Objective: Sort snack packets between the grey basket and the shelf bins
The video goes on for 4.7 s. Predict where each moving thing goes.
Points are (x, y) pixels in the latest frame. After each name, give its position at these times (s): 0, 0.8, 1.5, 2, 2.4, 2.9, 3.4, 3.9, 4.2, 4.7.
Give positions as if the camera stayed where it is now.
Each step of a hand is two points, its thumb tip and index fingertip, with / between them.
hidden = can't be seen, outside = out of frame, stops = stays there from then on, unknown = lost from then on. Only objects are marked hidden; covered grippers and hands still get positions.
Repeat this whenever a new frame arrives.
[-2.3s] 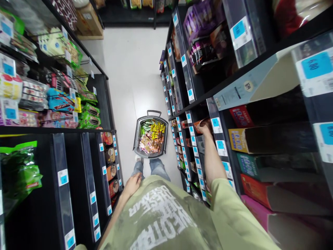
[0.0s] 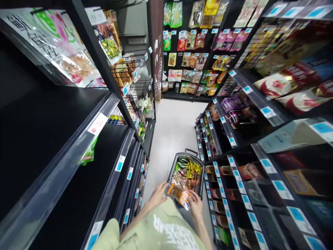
orange and clear snack packet: (180, 195) (190, 202) outside outside outside outside outside outside outside outside
left hand: (167, 199)/(170, 184) (189, 227)/(188, 212) outside outside outside outside outside outside outside outside
right hand: (187, 196)/(188, 191) (198, 213)/(191, 208) outside outside outside outside outside outside outside outside

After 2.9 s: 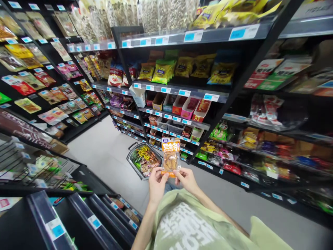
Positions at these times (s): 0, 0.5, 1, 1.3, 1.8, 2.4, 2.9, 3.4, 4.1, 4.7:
orange and clear snack packet: (171, 157) (170, 157) (171, 156) (171, 156) (172, 163) (170, 165) (175, 169) (174, 169) (169, 172) (169, 172)
right hand: (173, 171)/(175, 179) (172, 172)/(172, 179) (171, 171)/(173, 181) (172, 173)/(174, 182) (174, 172)/(175, 175) (172, 175)/(173, 176) (181, 161)/(179, 163) (179, 162)/(180, 161) (174, 167)/(174, 163) (171, 168)/(172, 163)

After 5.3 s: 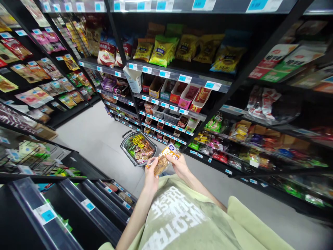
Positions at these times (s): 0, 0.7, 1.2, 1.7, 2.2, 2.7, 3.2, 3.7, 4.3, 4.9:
orange and clear snack packet: (164, 160) (163, 160) (163, 157) (165, 157) (163, 156) (164, 156) (164, 156) (163, 156) (163, 159) (168, 150)
left hand: (157, 158)/(156, 157) (157, 158)/(155, 157) (155, 157)/(158, 157) (156, 157)/(160, 156) (153, 157)/(157, 156) (154, 157)/(158, 155) (154, 157)/(158, 155) (153, 157)/(157, 155) (156, 158)/(155, 157) (161, 159)/(166, 157)
right hand: (167, 157)/(167, 152) (166, 158)/(166, 152) (172, 149)/(168, 148) (174, 148)/(171, 148) (169, 152)/(167, 149) (169, 151)/(168, 150) (169, 151)/(168, 150) (169, 152)/(168, 150) (165, 173)/(162, 151) (173, 149)/(171, 151)

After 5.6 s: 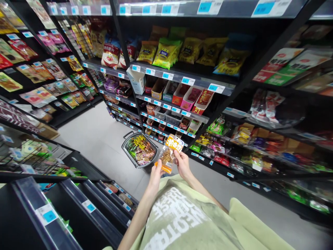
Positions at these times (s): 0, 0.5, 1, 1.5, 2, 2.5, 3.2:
left hand: (161, 159)/(167, 160) (163, 160)/(168, 161) (165, 163)/(162, 156) (165, 169)/(171, 161) (169, 171)/(173, 169) (169, 171)/(172, 167) (166, 171)/(168, 167)
right hand: (175, 151)/(174, 155) (176, 151)/(175, 156) (171, 155)/(167, 152) (169, 156)/(167, 154) (167, 157)/(166, 154) (166, 154)/(165, 152) (162, 156)/(161, 156)

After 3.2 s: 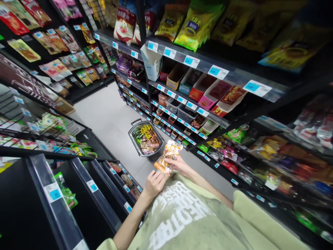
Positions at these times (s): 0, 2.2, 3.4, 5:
orange and clear snack packet: (169, 156) (192, 114) (164, 98) (162, 99)
left hand: (167, 178)/(169, 174) (169, 103)/(167, 102) (167, 106)/(167, 104) (160, 146)/(158, 147)
right hand: (165, 160)/(164, 158) (190, 114)/(186, 114) (165, 99)/(165, 97) unknown

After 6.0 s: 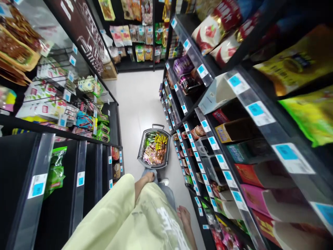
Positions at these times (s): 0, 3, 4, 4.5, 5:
left hand: (156, 178)/(155, 176) (165, 248)/(166, 235) outside outside outside
right hand: (181, 206)/(182, 208) outside unknown

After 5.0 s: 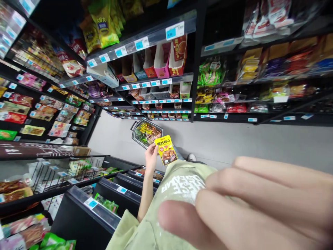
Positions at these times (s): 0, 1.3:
yellow snack packet: (166, 150) (183, 132)
left hand: (158, 146)/(158, 145) (179, 150)/(176, 145)
right hand: (189, 195)/(201, 214) (189, 137)/(187, 142)

